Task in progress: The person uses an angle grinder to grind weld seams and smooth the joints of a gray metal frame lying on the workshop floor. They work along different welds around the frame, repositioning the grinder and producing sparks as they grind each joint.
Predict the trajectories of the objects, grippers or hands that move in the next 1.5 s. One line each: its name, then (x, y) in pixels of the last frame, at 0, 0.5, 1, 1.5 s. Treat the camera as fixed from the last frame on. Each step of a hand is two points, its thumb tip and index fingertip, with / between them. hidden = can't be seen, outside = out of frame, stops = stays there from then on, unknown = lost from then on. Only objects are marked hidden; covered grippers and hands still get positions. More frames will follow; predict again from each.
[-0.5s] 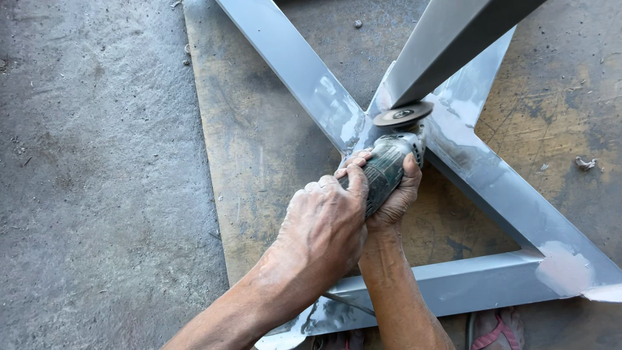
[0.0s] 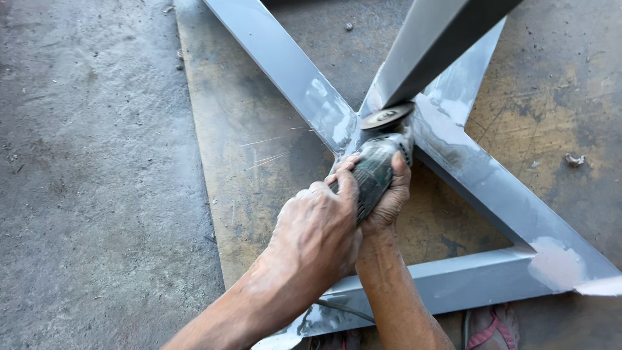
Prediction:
dark green angle grinder: (378, 161) (399, 160) (384, 157) (376, 164)
left hand: (347, 225)/(334, 177) (368, 236)/(361, 171) (352, 229)/(343, 166) (347, 245)/(337, 180)
right hand: (402, 161)/(353, 155) (427, 165)/(381, 157) (411, 160)/(367, 156) (404, 165)/(358, 161)

